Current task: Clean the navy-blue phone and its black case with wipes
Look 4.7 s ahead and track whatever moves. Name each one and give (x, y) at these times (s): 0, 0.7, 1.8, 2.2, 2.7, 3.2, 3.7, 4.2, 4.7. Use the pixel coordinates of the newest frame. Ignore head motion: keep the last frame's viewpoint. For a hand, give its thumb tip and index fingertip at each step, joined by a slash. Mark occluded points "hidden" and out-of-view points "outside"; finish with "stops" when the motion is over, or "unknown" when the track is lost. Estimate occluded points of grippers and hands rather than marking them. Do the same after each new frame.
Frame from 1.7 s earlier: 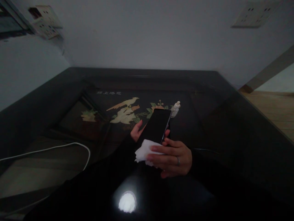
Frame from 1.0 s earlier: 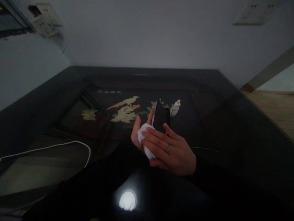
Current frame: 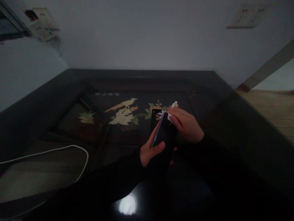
navy-blue phone: (163, 136) (152, 125) (151, 132) (148, 129) (156, 133) (151, 132) (155, 132) (148, 131) (152, 133)
white wipe: (170, 115) (171, 115) (154, 129) (156, 129) (145, 133) (149, 138) (146, 136) (157, 134) (149, 139)
left hand: (163, 140)/(159, 123) (149, 122)/(145, 111) (138, 119)/(149, 115) (134, 118)/(152, 116) (136, 122)/(156, 125) (135, 119)/(154, 120) (138, 120)/(157, 124) (137, 121)/(152, 118) (137, 122)/(151, 121)
right hand: (170, 117)/(163, 114) (175, 116)/(171, 105) (164, 139)/(152, 135) (161, 141)/(152, 134) (148, 148)/(140, 133) (152, 158)/(142, 144) (143, 160)/(140, 136) (160, 151)/(152, 139) (152, 156)/(146, 139)

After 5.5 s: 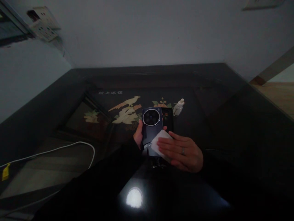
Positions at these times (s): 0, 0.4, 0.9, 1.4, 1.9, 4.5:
navy-blue phone: (153, 132) (158, 132) (155, 134) (159, 140) (162, 148) (157, 141)
white wipe: (162, 145) (151, 150) (168, 125) (170, 122) (168, 126) (159, 127)
left hand: (141, 121)/(162, 120) (142, 120)/(160, 118) (141, 122)/(162, 121) (147, 125)/(168, 127) (152, 128)/(170, 129) (149, 126)/(160, 123)
right hand: (170, 164)/(159, 151) (155, 170)/(146, 153) (173, 140)/(165, 126) (177, 133)/(168, 118) (177, 141)/(162, 128) (162, 146)/(155, 132)

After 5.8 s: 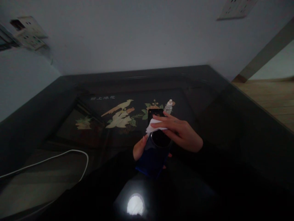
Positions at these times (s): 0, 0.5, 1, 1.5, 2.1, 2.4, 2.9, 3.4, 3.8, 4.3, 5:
navy-blue phone: (155, 149) (147, 138) (150, 140) (153, 142) (149, 137) (145, 133) (144, 136) (141, 129) (159, 132) (162, 128) (152, 122)
white wipe: (156, 126) (157, 128) (148, 149) (146, 126) (151, 157) (166, 153) (178, 122) (181, 128) stops
black phone case with charm: (156, 124) (156, 124) (156, 124) (156, 124) (156, 124) (156, 124) (156, 124) (156, 124) (156, 124) (153, 127) (145, 123)
left hand: (146, 135)/(165, 135) (134, 124)/(151, 121) unknown
right hand: (165, 129)/(152, 126) (166, 135)/(154, 130) (157, 155)/(147, 148) (150, 136)/(142, 127) (163, 163)/(151, 155) (176, 163)/(163, 155) (178, 134)/(171, 124) (147, 146)/(146, 129) (165, 133)/(166, 117) (166, 126)/(170, 109) (156, 120)/(160, 103)

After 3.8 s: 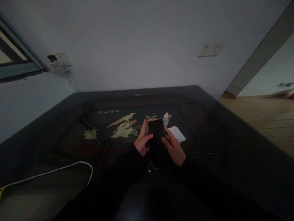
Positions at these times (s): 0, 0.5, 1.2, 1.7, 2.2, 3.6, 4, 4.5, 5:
navy-blue phone: (158, 138) (160, 135) (152, 130) (152, 130) (152, 130) (147, 129) (149, 130) (157, 138) (158, 138)
black phone case with charm: (154, 137) (153, 136) (146, 132) (148, 131) (149, 132) (148, 130) (149, 130) (157, 138) (158, 138)
left hand: (155, 135)/(145, 121) (152, 137)/(150, 127) (143, 130)/(141, 123) (144, 129)/(142, 122) (147, 130)/(141, 122) (146, 131)/(138, 120) (147, 131)/(139, 119) (154, 139)/(150, 124) (156, 141)/(152, 125)
right hand: (162, 138)/(163, 126) (164, 133)/(166, 120) (156, 128)/(158, 115) (155, 128)/(157, 117) (155, 130)/(159, 116) (154, 144)/(155, 144) (154, 143)/(157, 145) (164, 120)/(160, 118) (164, 122)/(160, 121)

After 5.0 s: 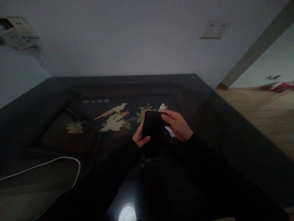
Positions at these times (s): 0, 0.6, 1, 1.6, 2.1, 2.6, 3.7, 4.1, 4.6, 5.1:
navy-blue phone: (153, 133) (155, 135) (153, 133) (151, 131) (146, 127) (148, 127) stops
white wipe: (170, 132) (170, 132) (170, 132) (170, 132) (170, 132) (170, 132) (170, 132) (172, 129) (167, 132) (164, 131)
black phone case with charm: (153, 134) (155, 136) (153, 133) (151, 132) (146, 127) (148, 127) stops
left hand: (151, 136)/(146, 118) (153, 138)/(148, 120) (153, 137)/(145, 119) (150, 134)/(142, 118) (146, 127)/(138, 114) (148, 126)/(142, 116) (147, 129)/(139, 117) stops
right hand: (160, 115)/(156, 114) (156, 118)/(155, 114) (155, 134)/(156, 105) (155, 135)/(158, 105) (153, 140)/(154, 124) (155, 135)/(154, 122) (159, 132)/(157, 121) (174, 134)/(169, 128) (166, 124)/(164, 118) (159, 117)/(161, 113)

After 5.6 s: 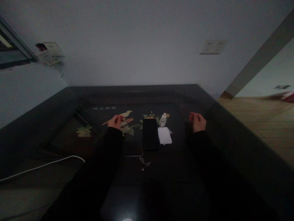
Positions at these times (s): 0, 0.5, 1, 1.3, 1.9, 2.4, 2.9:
left hand: (119, 115)/(122, 116) (122, 117)/(125, 118) (124, 117)/(127, 118) (128, 119)/(130, 120) (150, 152)/(142, 128) stops
right hand: (195, 113)/(189, 113) (189, 114)/(186, 116) (187, 115)/(183, 117) (186, 115)/(183, 117) (161, 134)/(157, 129) stops

